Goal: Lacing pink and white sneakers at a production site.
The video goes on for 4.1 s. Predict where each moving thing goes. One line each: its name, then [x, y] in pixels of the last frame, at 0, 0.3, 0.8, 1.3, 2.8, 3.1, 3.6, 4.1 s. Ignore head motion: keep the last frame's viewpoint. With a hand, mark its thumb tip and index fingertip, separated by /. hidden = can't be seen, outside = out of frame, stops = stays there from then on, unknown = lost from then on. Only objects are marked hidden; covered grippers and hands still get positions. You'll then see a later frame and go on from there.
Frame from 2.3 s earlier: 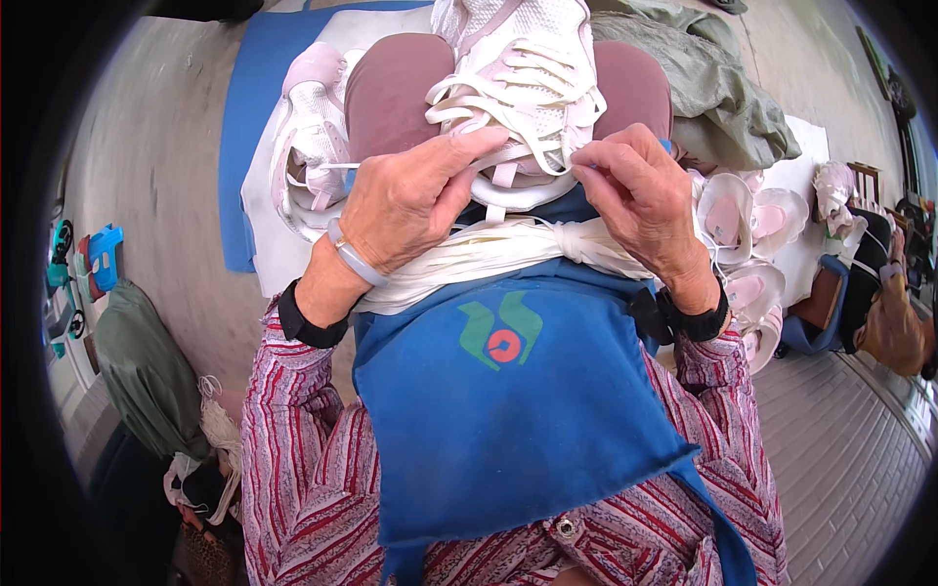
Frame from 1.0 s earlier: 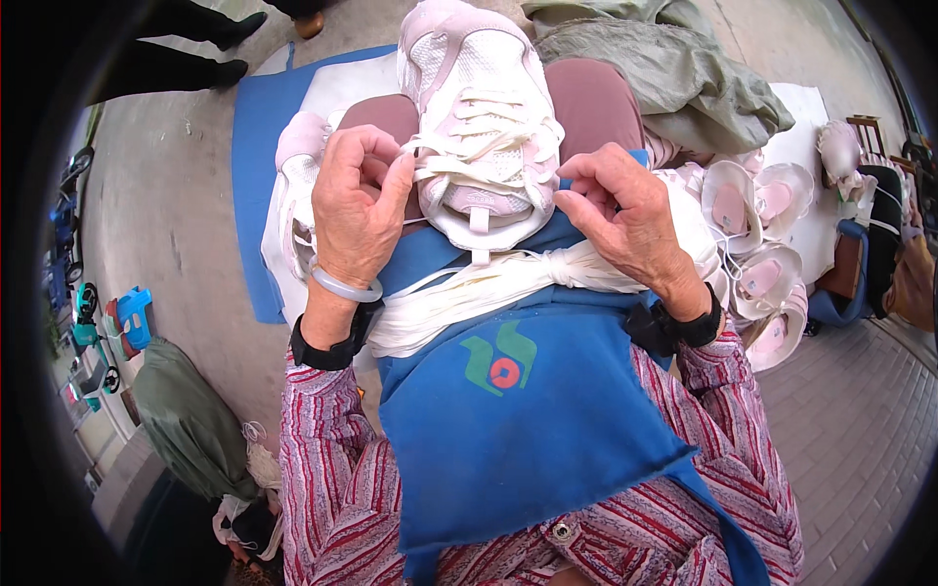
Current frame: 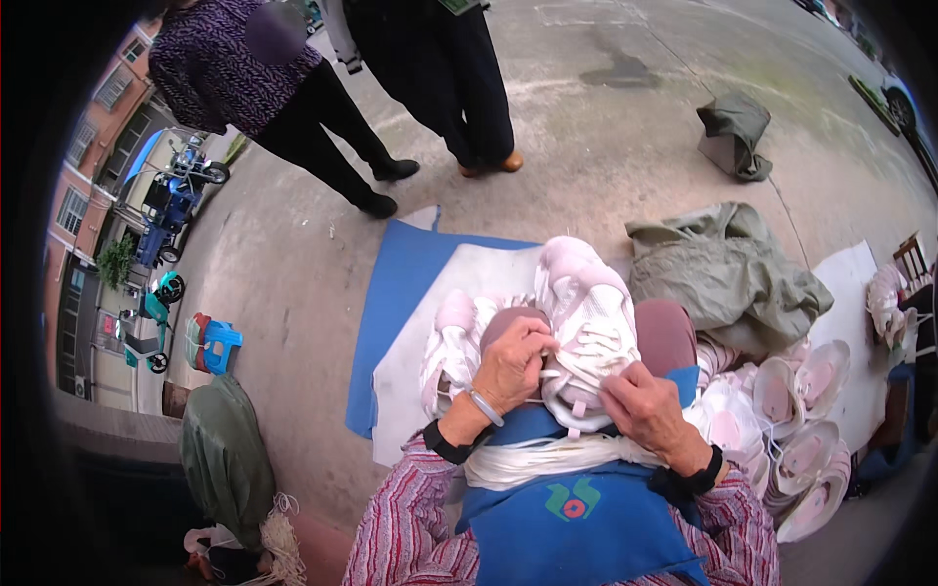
pink and white sneaker upper: [586, 334] [601, 344] [605, 347] [603, 348] [580, 354] stops
left hand: [538, 349]/[554, 344] [571, 342]/[568, 309] [579, 320]/[562, 284] [584, 316]/[574, 281] [525, 283]/[521, 278] [403, 231]/[410, 223] [331, 569]/[142, 272] [272, 527]/[138, 267]
right hand: [603, 395]/[607, 389] [612, 383]/[617, 370] [626, 347]/[626, 335] [627, 321]/[623, 309] [630, 320]/[626, 308] [638, 319]/[634, 308] [647, 315]/[641, 305] [648, 313]/[641, 304]

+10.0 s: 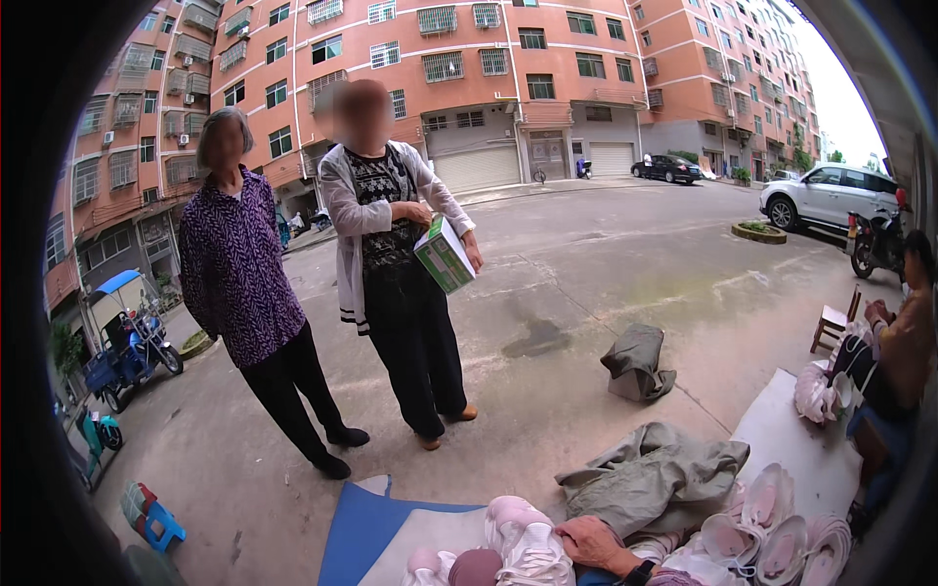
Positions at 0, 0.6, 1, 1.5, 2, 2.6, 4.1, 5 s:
left hand: outside outside outside outside outside/[480, 577] outside outside outside
right hand: [564, 538]/[557, 531] [563, 537]/[557, 529] [564, 537]/[557, 529] [564, 537]/[556, 529] [560, 539]/[553, 532] [567, 538]/[561, 530] [573, 556]/[571, 543] [577, 552]/[575, 542]

